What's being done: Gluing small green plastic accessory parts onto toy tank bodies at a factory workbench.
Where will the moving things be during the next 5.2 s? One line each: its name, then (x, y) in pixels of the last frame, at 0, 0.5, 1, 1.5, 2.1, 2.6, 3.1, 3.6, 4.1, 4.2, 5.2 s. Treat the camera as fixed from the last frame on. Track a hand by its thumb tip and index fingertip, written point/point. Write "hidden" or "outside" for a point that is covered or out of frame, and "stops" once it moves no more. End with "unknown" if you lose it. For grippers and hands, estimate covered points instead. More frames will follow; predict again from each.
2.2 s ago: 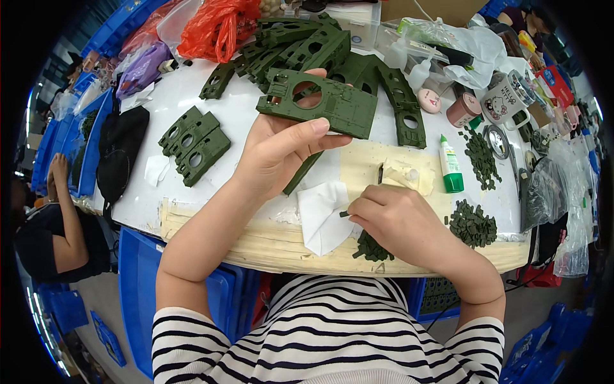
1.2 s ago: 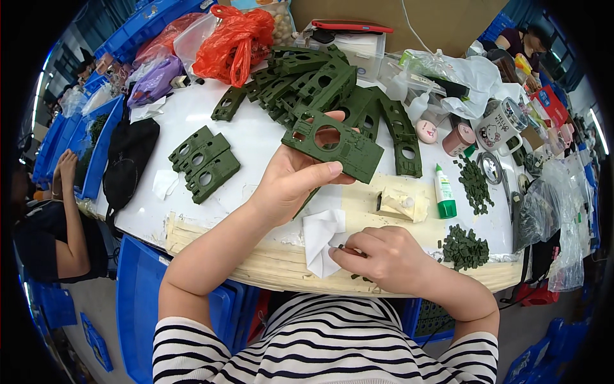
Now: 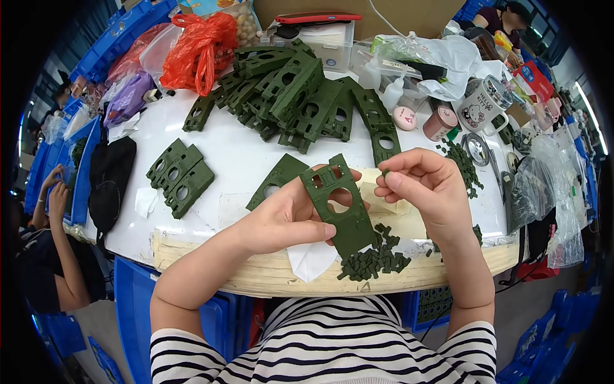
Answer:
green toy tank body: (341, 205) (345, 215) (353, 221) (353, 217) (352, 217) (352, 217) (353, 221) (358, 229) (356, 232) (356, 232) (339, 237)
small green plastic accessory part: (386, 173) (389, 175) (375, 189) (352, 207) hidden hidden hidden hidden hidden hidden hidden
left hand: (335, 230)/(351, 174) (338, 241)/(359, 183) (345, 249)/(363, 185) (356, 247)/(365, 185) (356, 246)/(364, 185) (356, 246)/(361, 181) (355, 251)/(366, 189) (357, 258)/(370, 198) (356, 259)/(372, 200) (355, 259)/(371, 198) (319, 216)/(363, 214)
right hand: (391, 176)/(380, 160) (390, 184)/(385, 171) (378, 200)/(378, 189) (360, 216)/(363, 207) (356, 216)/(361, 211) (352, 213)/(363, 210) (364, 211)/(364, 202) (363, 214)/(361, 204) (359, 216)/(362, 204) (359, 216)/(363, 204) (378, 255)/(384, 186)

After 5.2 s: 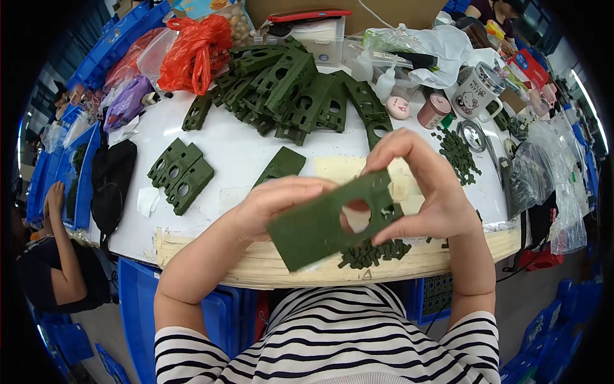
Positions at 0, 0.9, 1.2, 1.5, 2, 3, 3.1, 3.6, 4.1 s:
green toy tank body: (336, 221) (320, 173) (313, 163) (306, 148) (309, 155) (311, 160) (311, 160) (310, 159) (303, 151)
small green plastic accessory part: hidden hidden (422, 187) (360, 152) (352, 182) (349, 183) (349, 183) (347, 181) hidden
left hand: (315, 201)/(359, 199) (338, 202)/(335, 135) (327, 188)/(325, 129) (319, 169)/(318, 120) (323, 178)/(323, 131) (325, 180)/(324, 132) (325, 181)/(324, 132) (322, 179)/(323, 133) (313, 166)/(318, 127)
right hand: (375, 238)/(376, 168) (430, 224)/(435, 222) (428, 193)/(429, 183) (381, 159)/(374, 151) (365, 185)/(369, 177) (359, 186)/(365, 180) (358, 186)/(364, 179) (357, 186)/(360, 174) (350, 196)/(340, 170)

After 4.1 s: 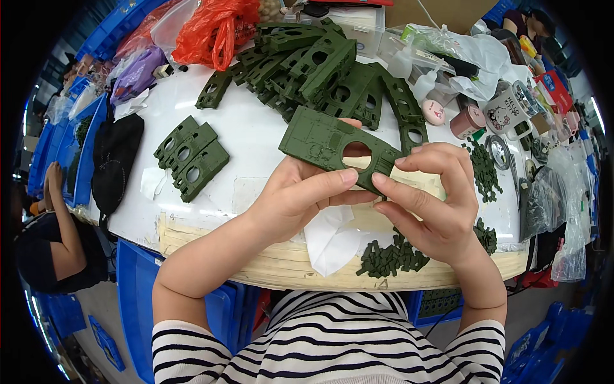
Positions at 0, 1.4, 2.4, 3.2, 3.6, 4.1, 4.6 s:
green toy tank body: (341, 150) (336, 152) (334, 141) (262, 166) (272, 165) (265, 164) (265, 164)
green toy tank body: (201, 171) (201, 171) (201, 171) (201, 171) (201, 171) (200, 176) (362, 148)
right hand: (384, 205)/(382, 179) (390, 197)/(387, 178) (420, 179)/(424, 161) (414, 191)/(418, 184) (416, 192)/(419, 183) (445, 174)/(448, 164) (473, 150)/(477, 147)

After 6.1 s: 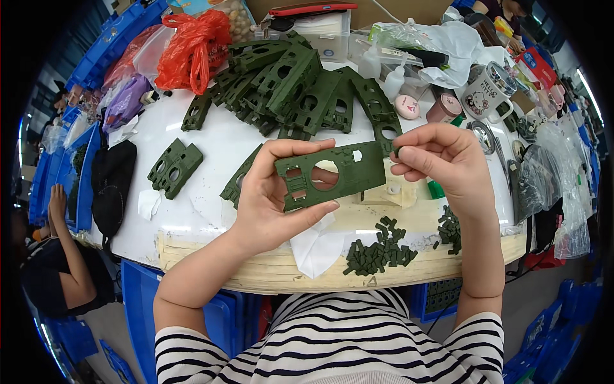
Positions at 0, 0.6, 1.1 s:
green toy tank body: (332, 175) (334, 182) (334, 187)
small green plastic accessory part: (396, 151) (383, 163) (372, 167)
left hand: (329, 209)/(316, 147) (335, 216)/(322, 155) (338, 222)/(325, 164)
right hand: (405, 150)/(398, 142) (392, 162)/(388, 163) (379, 174)/(381, 170)

